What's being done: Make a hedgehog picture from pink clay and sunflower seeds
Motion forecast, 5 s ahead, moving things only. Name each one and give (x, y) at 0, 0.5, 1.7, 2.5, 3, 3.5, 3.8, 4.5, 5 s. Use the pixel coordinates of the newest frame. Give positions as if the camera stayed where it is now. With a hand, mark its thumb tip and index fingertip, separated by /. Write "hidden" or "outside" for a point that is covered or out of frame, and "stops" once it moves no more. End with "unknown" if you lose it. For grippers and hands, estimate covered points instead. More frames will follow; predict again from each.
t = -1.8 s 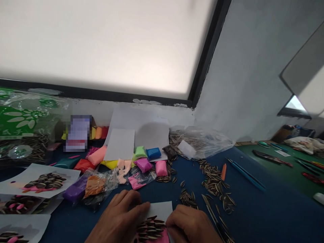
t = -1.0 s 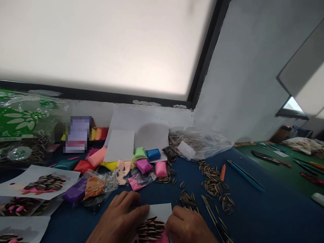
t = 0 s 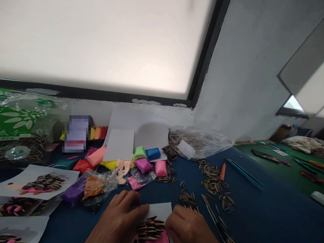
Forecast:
left hand: (141, 214)/(150, 210) (141, 215)/(149, 213) (139, 215)/(152, 203) unknown
right hand: (172, 223)/(168, 231) (172, 222)/(168, 232) (178, 217)/(167, 221) (193, 191)/(184, 192) (194, 188)/(185, 190) (192, 199)/(185, 197) (193, 191)/(186, 189) (199, 216)/(197, 220) (185, 218)/(182, 228)

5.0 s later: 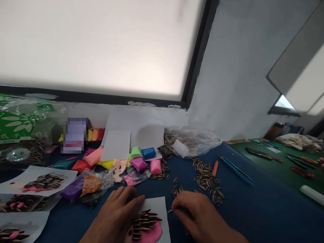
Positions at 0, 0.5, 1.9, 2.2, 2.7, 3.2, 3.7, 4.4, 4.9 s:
striped sunflower seed: (170, 211) (170, 209) (160, 220) stops
left hand: (130, 208)/(146, 198) (131, 208)/(146, 199) (133, 208)/(146, 198) (134, 208)/(146, 198) (137, 211)/(146, 200) (134, 209)/(146, 200) (132, 209)/(145, 200) (132, 208)/(145, 199) (135, 212)/(146, 200)
right hand: (177, 209)/(173, 218) (177, 210)/(170, 214) (167, 218)/(163, 226) (167, 217)/(167, 227) (158, 232)/(167, 230) (165, 222)/(166, 227) (170, 216)/(165, 221) (167, 216)/(163, 221) (171, 208)/(166, 211)

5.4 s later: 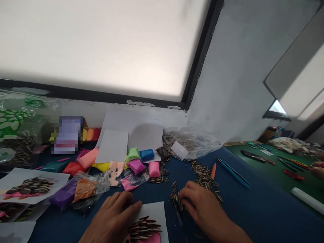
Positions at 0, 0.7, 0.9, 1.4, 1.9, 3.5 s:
striped sunflower seed: hidden (178, 195) (174, 205) (161, 236) (159, 235) hidden
right hand: (185, 198)/(180, 204) (182, 196)/(180, 204) (175, 214)/(169, 221) (168, 235)/(162, 239) (166, 230)/(165, 240) (174, 220)/(172, 231)

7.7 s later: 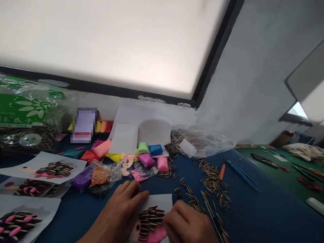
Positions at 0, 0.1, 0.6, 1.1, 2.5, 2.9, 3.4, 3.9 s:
right hand: (173, 212)/(169, 222) (182, 196)/(176, 203) (185, 186)/(180, 187) (189, 189)/(183, 190) unknown

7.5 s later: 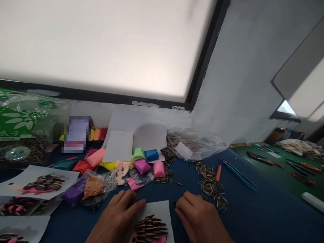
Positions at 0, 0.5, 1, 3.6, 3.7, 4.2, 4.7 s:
right hand: (183, 206)/(179, 215) (185, 186)/(178, 187) (185, 186)/(181, 192) unknown

